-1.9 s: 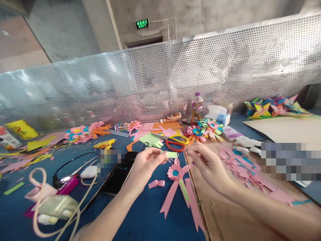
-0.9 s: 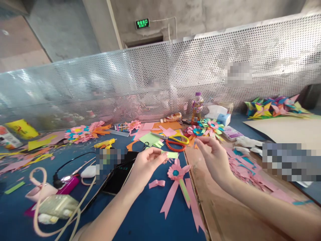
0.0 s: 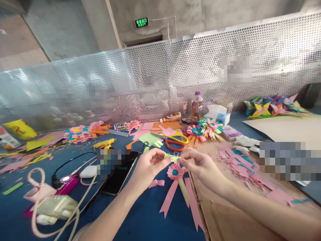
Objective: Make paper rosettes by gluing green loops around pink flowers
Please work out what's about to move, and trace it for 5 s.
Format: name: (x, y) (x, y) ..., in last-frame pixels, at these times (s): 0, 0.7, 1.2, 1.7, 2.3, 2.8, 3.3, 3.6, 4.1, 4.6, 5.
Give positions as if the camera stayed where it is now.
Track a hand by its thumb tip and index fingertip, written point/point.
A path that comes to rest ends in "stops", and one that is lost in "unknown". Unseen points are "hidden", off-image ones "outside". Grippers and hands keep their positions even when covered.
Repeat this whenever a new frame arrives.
light green paper loop: (173, 158) (174, 159) (174, 159) (184, 168) (191, 177) (188, 173) stops
left hand: (171, 159)/(168, 158) (172, 159)/(169, 158) (172, 159)/(169, 159) (180, 163)/(176, 167) (188, 174)/(184, 176) (186, 170)/(181, 173) (185, 170)/(181, 173) (186, 170)/(182, 174) (188, 170)/(184, 174) (183, 171)/(180, 171) (183, 172)/(179, 172)
right hand: (180, 158)/(180, 164) (179, 159)/(179, 166) (179, 161)/(180, 168) (193, 162)/(192, 170) (197, 175)/(196, 184) (198, 171)/(198, 182) (196, 174)/(199, 183) (198, 172)/(199, 182) (199, 174)/(200, 180) (196, 173)/(197, 177) (196, 174)/(199, 181)

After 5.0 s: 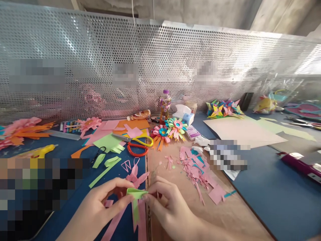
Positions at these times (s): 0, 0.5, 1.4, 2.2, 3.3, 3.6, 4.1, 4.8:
light green paper loop: (137, 193) (137, 195) (131, 194) (133, 198) (132, 201) (134, 199) (135, 200) (132, 204)
left hand: (133, 194)/(133, 190) (134, 195)/(134, 192) (127, 198)/(129, 190) (128, 205)/(132, 187) (125, 202)/(137, 189) (124, 200)/(137, 184) (126, 202)/(138, 186) (127, 217)/(134, 195)
right hand: (146, 197)/(147, 206) (142, 201)/(145, 208) (144, 200)/(143, 206) (148, 206)/(140, 214) (151, 205)/(141, 211) (151, 204)/(142, 212) (151, 204)/(142, 211) (148, 206)/(145, 215)

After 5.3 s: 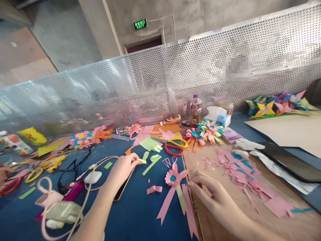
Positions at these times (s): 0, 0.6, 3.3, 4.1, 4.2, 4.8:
yellow hot glue gun: hidden hidden (98, 116) (149, 131) (149, 131) (147, 129)
left hand: (143, 159)/(142, 162) (150, 170)/(146, 169) (98, 127)/(96, 121) (152, 184)/(156, 179) (152, 184)/(155, 178) (153, 172)/(151, 172)
right hand: (191, 181)/(193, 195) (193, 181)/(198, 195) (165, 159)/(158, 161) (144, 140)/(145, 138) stops

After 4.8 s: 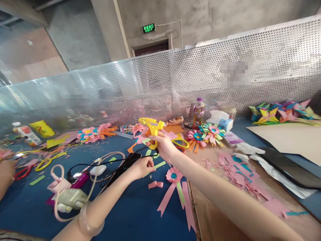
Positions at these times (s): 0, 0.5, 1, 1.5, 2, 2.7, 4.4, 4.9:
light green paper strip: (158, 165) (129, 130) (127, 131) (127, 132) (128, 133) (127, 133) (122, 130) (129, 131)
yellow hot glue gun: (152, 127) (158, 127) (152, 138) (150, 142) (151, 142) (151, 142) hidden hidden
left hand: (155, 169)/(152, 169) (132, 135)/(132, 132) (128, 132)/(127, 131) (128, 132)/(128, 131) (129, 133)/(129, 131) (129, 133)/(128, 131) (126, 131)/(123, 131) (132, 134)/(131, 132)
right hand: (150, 138)/(151, 136) (151, 136)/(152, 135) (145, 145)/(147, 147) (147, 150)/(150, 154) stops

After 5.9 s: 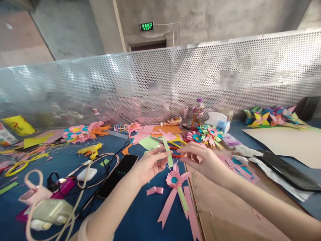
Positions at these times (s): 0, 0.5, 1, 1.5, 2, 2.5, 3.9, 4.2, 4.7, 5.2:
light green paper strip: (168, 152) (173, 157) (173, 158) (178, 160) (177, 160) (177, 160) (178, 159) (178, 159) (181, 164) (183, 167)
left hand: (170, 154)/(167, 148) (175, 157)/(173, 154) (175, 156)/(174, 153) (176, 158)/(177, 155) (175, 159)/(178, 155) (175, 159)/(178, 156) (177, 160)/(179, 157) (177, 160)/(179, 157) (180, 162)/(181, 160) (183, 166)/(184, 164)
right hand: (182, 159)/(176, 154) (179, 168)/(176, 169) (178, 166)/(177, 169) (178, 162)/(180, 167) (178, 163)/(180, 169) (178, 162)/(180, 168) (178, 161)/(181, 168) (178, 162)/(180, 167) (188, 162)/(186, 157) (191, 166)/(188, 163)

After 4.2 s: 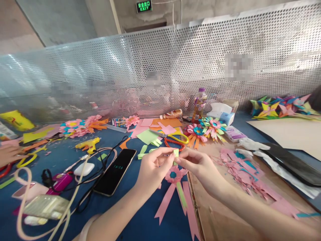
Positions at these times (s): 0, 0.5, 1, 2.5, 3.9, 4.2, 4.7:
light green paper strip: (176, 155) (178, 160) (181, 163) (182, 159) (177, 153) (177, 153) (174, 152)
left hand: (175, 156)/(177, 152) (178, 158)/(179, 156) (181, 163)/(182, 160) (182, 166)/(181, 166) (177, 160)/(175, 162) (177, 160)/(175, 163) (174, 161)/(174, 161)
right hand: (175, 158)/(178, 163) (186, 158)/(185, 152) (189, 162)/(187, 159) (189, 159)/(188, 156) (190, 143)/(191, 147) (193, 142)/(192, 148) (208, 144)/(209, 153)

